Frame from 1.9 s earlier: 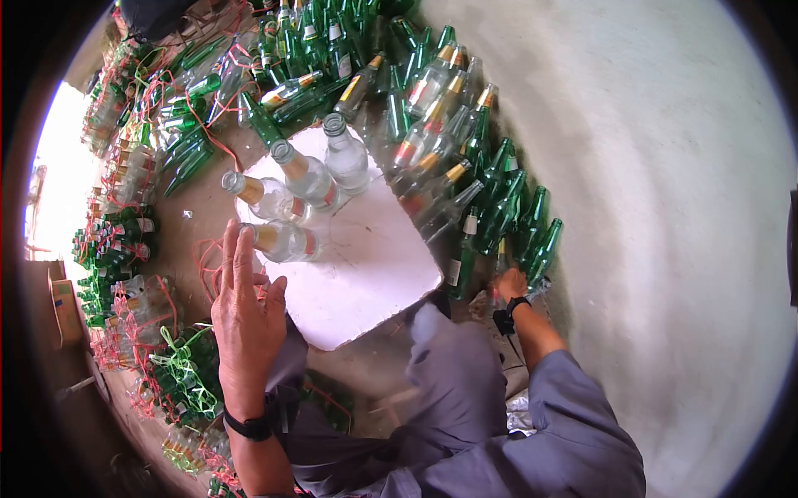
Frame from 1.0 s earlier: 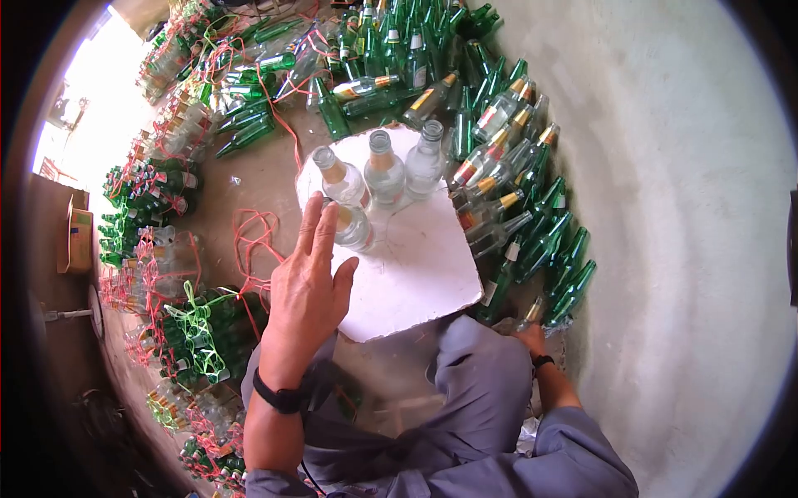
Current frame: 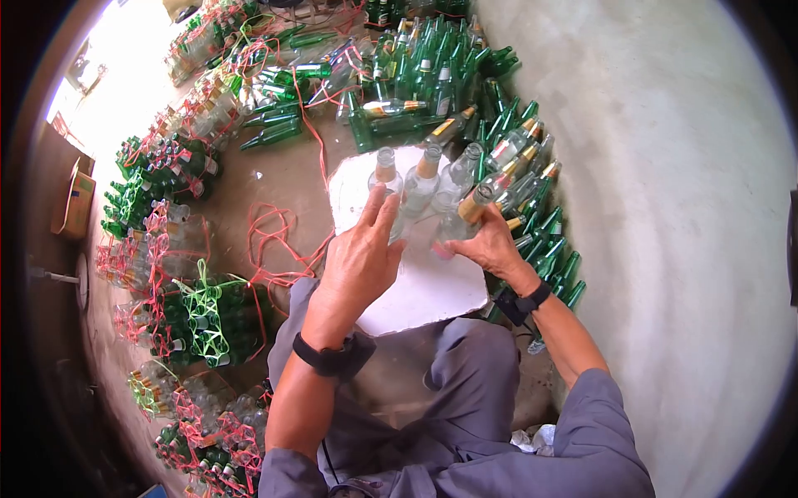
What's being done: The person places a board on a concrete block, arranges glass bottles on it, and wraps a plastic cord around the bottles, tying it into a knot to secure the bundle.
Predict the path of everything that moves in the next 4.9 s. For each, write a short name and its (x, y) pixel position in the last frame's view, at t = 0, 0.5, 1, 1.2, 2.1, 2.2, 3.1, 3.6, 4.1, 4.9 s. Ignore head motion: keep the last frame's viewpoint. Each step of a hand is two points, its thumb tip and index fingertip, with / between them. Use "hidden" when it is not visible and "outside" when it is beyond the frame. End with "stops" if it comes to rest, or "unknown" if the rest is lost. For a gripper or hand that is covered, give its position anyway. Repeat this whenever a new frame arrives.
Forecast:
clear glass bottle with gold neck label: (461, 222) (448, 216) (461, 220) (459, 227) (455, 232) (458, 230) (469, 214) (471, 213) stops
left hand: (397, 244)/(389, 198) (400, 244)/(391, 197) (399, 246)/(391, 199) (398, 246)/(390, 199) (398, 248)/(392, 199) (398, 248)/(392, 199) (400, 251)/(394, 201) (401, 252)/(398, 198) (391, 253)/(399, 196) (399, 250)/(405, 193)
right hand: (448, 242)/(457, 209) (433, 243)/(444, 211) (452, 241)/(461, 208) (451, 243)/(458, 216) (461, 229)/(468, 223) (469, 224)/(474, 217) (475, 203)/(481, 196) (479, 215)/(491, 204) (511, 278)/(508, 284) (513, 243)/(516, 254)

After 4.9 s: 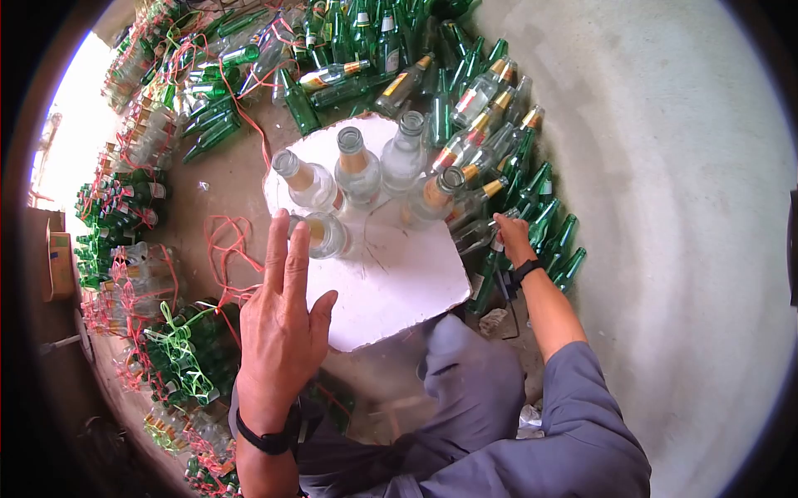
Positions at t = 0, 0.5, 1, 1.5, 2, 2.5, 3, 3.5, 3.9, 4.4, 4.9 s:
clear unlabelled glass bottle: (480, 232) (507, 275) (490, 306) (405, 260) (368, 227) (373, 220) stops
green glass bottle with white labels: (486, 274) (486, 274) (486, 274) (486, 274) (486, 274) (486, 274) (486, 274) (488, 271) (488, 271) (527, 286) (523, 279)
left hand: (322, 296)/(303, 225) (323, 300)/(296, 235) (320, 305)/(291, 240) (318, 301)/(290, 239) (320, 302)/(291, 235) (323, 299)/(296, 231) (327, 299)/(300, 230) (335, 291)/(314, 214) (341, 288)/(327, 211) (333, 289)/(318, 213) (340, 286)/(317, 215)
right hand: (495, 214)/(500, 226) (526, 273)/(523, 267) (515, 319)/(513, 290) (405, 282)/(399, 248) (362, 237)/(361, 209) (373, 238)/(387, 197) (476, 256)/(482, 259) (480, 285)/(492, 291) (477, 280)/(488, 285) (519, 283)/(542, 284) (521, 274)/(532, 280)

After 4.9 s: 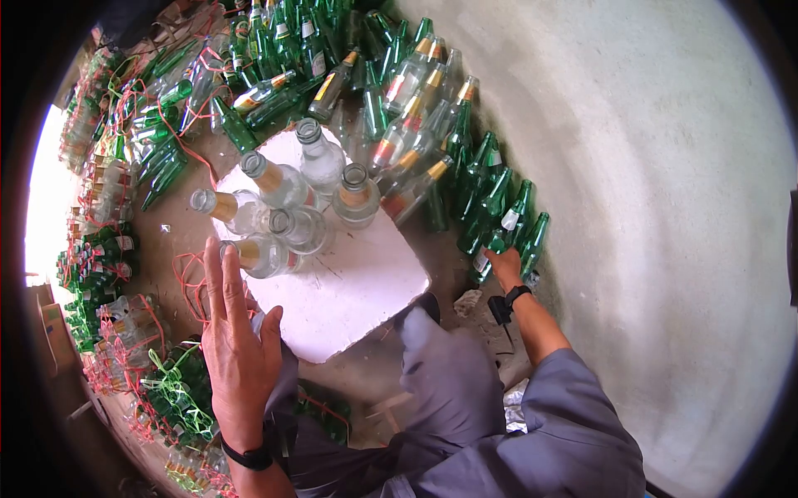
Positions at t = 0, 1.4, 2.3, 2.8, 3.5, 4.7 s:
clear glass bottle with yellow neck label: (418, 187) (414, 192) (436, 236) (452, 262) (288, 331) (282, 298)
left hand: (270, 307)/(229, 246) (271, 308)/(222, 251) (265, 319)/(215, 258) (256, 324)/(212, 270) (237, 320)/(209, 275) (259, 323)/(220, 270)
right hand: (485, 251)/(498, 254) (439, 163)/(455, 165) (456, 228)/(466, 224) (483, 244)/(497, 226) (294, 332)/(289, 302) (279, 327)/(282, 298)

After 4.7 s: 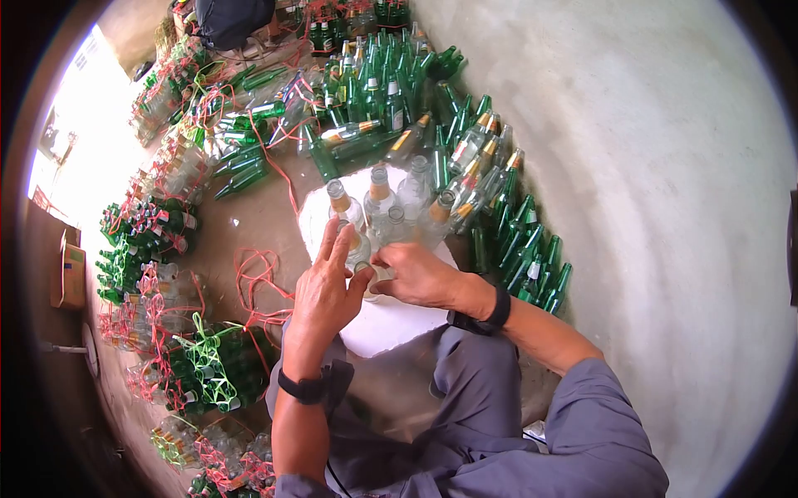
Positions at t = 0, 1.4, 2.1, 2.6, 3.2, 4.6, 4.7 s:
clear glass bottle with gold neck label: hidden (454, 215) (461, 234) (477, 241) (479, 254) (405, 267) (405, 267)
right hand: (376, 285)/(383, 265) (464, 202)/(473, 206) (481, 219)/(486, 236) (500, 227)/(508, 237) (497, 238)/(510, 233) (465, 256)/(465, 254) (471, 244)/(473, 245)

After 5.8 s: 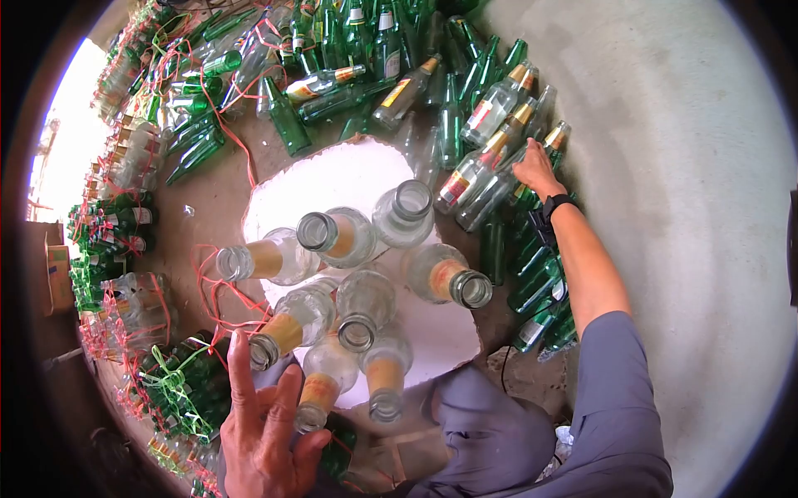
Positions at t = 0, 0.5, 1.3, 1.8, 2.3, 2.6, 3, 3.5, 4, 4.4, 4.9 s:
clear unlabelled glass bottle: (490, 195) (489, 196) (485, 231) (509, 288) (464, 382) (443, 362) (445, 342) (447, 333) stops
left hand: (318, 421)/(301, 366) (318, 421)/(294, 369) (316, 429)/(290, 386) (318, 438)/(287, 402) (323, 443)/(290, 397) (321, 445)/(288, 405) (319, 438)/(291, 392) (262, 427)/(242, 379) (254, 334)/(281, 296) (254, 297)/(286, 259) (257, 290)/(287, 248)
right hand: (513, 163)/(531, 140) (524, 164)/(532, 136) (492, 226)/(504, 219) (536, 282)/(547, 272) (497, 399)/(510, 376) (459, 393)/(473, 366) (453, 384)/(460, 342) (508, 346)/(499, 319) (487, 253)/(452, 242) (452, 231)/(430, 223) (449, 229)/(430, 217)

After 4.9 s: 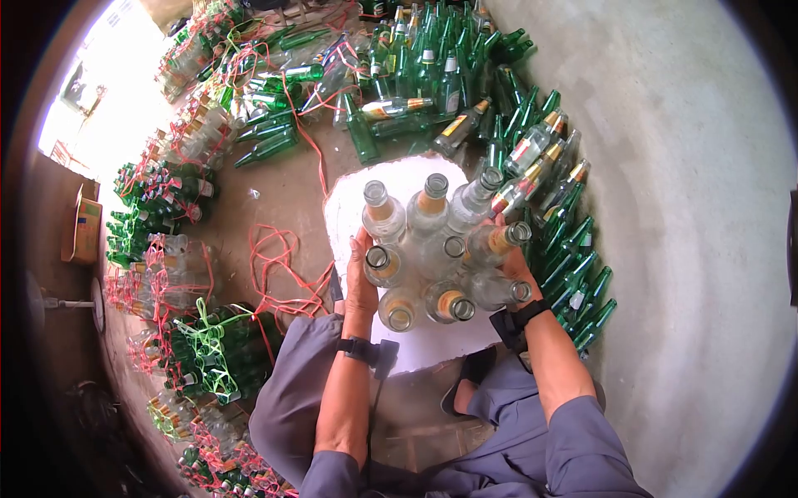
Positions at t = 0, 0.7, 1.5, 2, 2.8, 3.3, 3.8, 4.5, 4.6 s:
red plastic cord: (278, 261) (278, 261) (278, 261) (278, 261) (278, 261) (278, 261) (278, 261) (280, 277) (280, 280)
left hand: (353, 240)/(374, 219) (358, 250)/(373, 234) (359, 271)/(380, 252) (361, 265)/(387, 252) (267, 257)/(284, 249) (281, 358)/(288, 360) (314, 341)/(310, 340) (307, 317)/(308, 315) (304, 324)/(302, 322)
right hand: (495, 228)/(480, 219) (498, 229)/(476, 226) (500, 235)/(474, 239) (501, 238)/(475, 240) (492, 292)/(491, 297) (451, 368)/(457, 358) (436, 410)/(436, 389) (428, 404)/(430, 385) (428, 407)/(431, 390)

